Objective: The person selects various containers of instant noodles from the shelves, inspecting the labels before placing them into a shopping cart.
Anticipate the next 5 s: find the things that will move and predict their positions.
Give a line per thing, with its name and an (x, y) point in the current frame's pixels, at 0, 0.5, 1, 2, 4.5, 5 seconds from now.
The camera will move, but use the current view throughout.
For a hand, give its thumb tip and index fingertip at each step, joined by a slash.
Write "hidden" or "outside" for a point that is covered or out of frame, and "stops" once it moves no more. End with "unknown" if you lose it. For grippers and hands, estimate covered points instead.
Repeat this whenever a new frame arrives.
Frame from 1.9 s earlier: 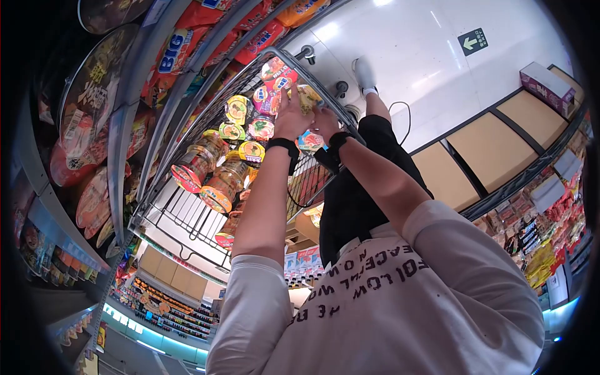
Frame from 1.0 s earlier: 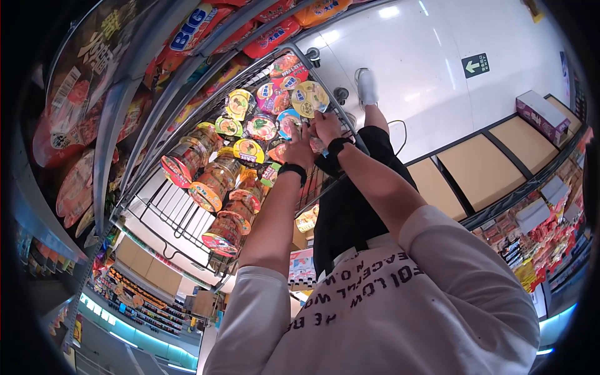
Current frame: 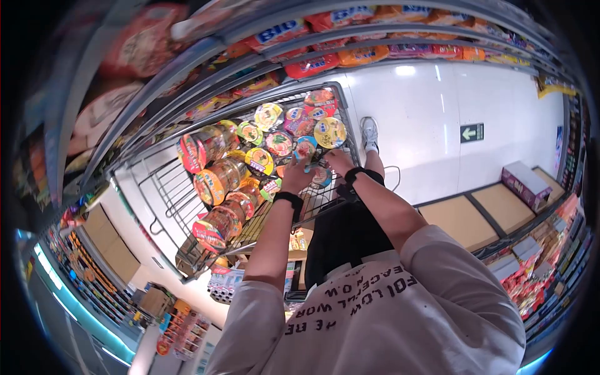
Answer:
wire shopping cart: (242, 176) (240, 167) (247, 161) (439, 275) stops
left hand: (311, 174)/(301, 156) (155, 238)/(137, 239) (166, 237)/(146, 234) unknown
right hand: (328, 154)/(327, 159) (354, 170)/(350, 168) (400, 183)/(398, 180) unknown

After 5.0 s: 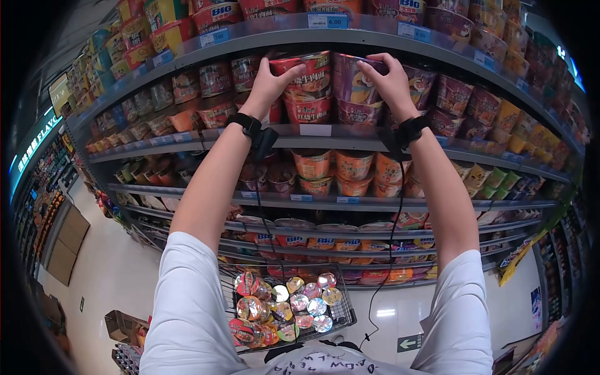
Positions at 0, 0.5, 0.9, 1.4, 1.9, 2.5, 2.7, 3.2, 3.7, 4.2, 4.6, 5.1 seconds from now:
red instant noodle bowl: (303, 74) (288, 125) (298, 293) (291, 328) (281, 313) (288, 304) (284, 305) (237, 314) (237, 325) (228, 318) (226, 319) (223, 318)
purple instant noodle bowl: (357, 79) (381, 123) (354, 278) (349, 304) (352, 304) (350, 302) (344, 300) (313, 301) (287, 314) (284, 315) (283, 309) (267, 311)
left hand: (304, 68)/(277, 56) (277, 151)/(253, 88) (285, 306)/(280, 270) (270, 340)/(275, 323) (283, 335)/(268, 310) (308, 331)/(267, 304) (305, 327)/(257, 306) (256, 339)/(222, 314) (207, 317)/(222, 310) (194, 311)/(215, 305) (190, 312)/(210, 305) (201, 313)/(208, 304)
right hand: (361, 65)/(372, 61) (405, 141)/(432, 95) (383, 275)/(364, 265) (360, 332)/(354, 297) (373, 315)/(369, 277) (358, 323)/(349, 297) (352, 319)/(346, 289) (316, 328)/(318, 293) (298, 317)/(286, 309) (295, 322)/(285, 318) (289, 313)/(282, 305) (259, 325)/(276, 302)

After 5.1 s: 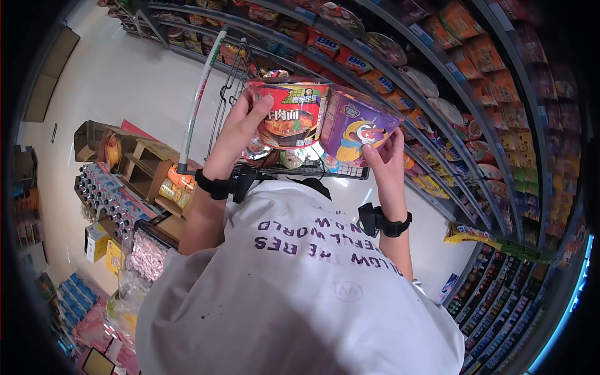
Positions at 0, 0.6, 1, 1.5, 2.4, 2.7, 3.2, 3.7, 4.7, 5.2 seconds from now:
red instant noodle bowl: (288, 114) (292, 117) (297, 112) (292, 110) (291, 105) (286, 96) (296, 101) (299, 100) (307, 102) (349, 113)
purple instant noodle bowl: (358, 127) (366, 132) (368, 130) (363, 124) (365, 131) (354, 125) (356, 132) (374, 130) (374, 130) (406, 150)
left hand: (268, 96)/(271, 86) (261, 102)/(271, 84) (280, 100)/(278, 80) (280, 95)/(274, 79) (239, 80)/(274, 82) (241, 77)/(271, 80) (250, 75)/(279, 80) (259, 79)/(280, 75) (259, 83)/(289, 86) (310, 89)/(325, 88)
right hand: (367, 144)/(385, 122) (402, 137)/(375, 122) (398, 145)/(371, 124) (399, 137)/(373, 119) (403, 140)/(374, 124) (392, 135)/(371, 120) (380, 150)/(364, 123) (409, 151)/(377, 125) (404, 148)/(380, 130) (434, 177)/(413, 147)

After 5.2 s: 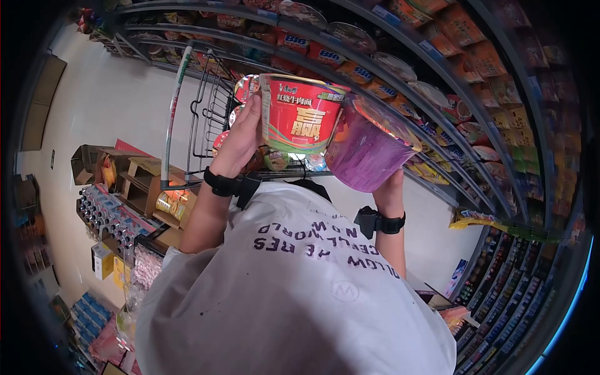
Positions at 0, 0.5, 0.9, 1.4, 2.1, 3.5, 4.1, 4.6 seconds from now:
red instant noodle bowl: (300, 113) (365, 127) (400, 146) (410, 161) (375, 168) (350, 171) (349, 180) (362, 202)
purple instant noodle bowl: (371, 143) (414, 161) (428, 180) (436, 176) (411, 168) (397, 171) (406, 184) (399, 186)
left hand: (254, 97)/(273, 91) (348, 117)/(352, 112) (396, 139)/(388, 130) (409, 163)/(397, 144) (366, 177)/(358, 156) (339, 180)/(330, 159) (331, 186)/(331, 165) (366, 233)/(335, 173)
right hand: (405, 171)/(382, 139) (440, 178)/(421, 157) (450, 197)/(433, 174) (456, 188)/(444, 171) (439, 176)/(420, 156) (412, 182)/(400, 159) (432, 185)/(405, 169) (420, 204)/(399, 170)

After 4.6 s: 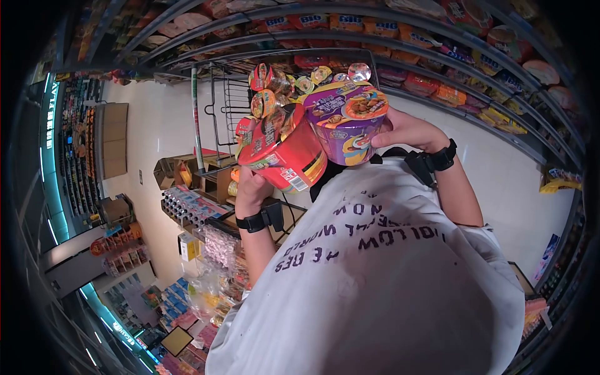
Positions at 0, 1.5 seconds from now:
red instant noodle bowl: (282, 149) (239, 90)
purple instant noodle bowl: (346, 121) (275, 78)
left hand: (259, 180)/(259, 128) (230, 92)/(229, 88)
right hand: (376, 139)/(359, 102) (281, 68)/(289, 71)

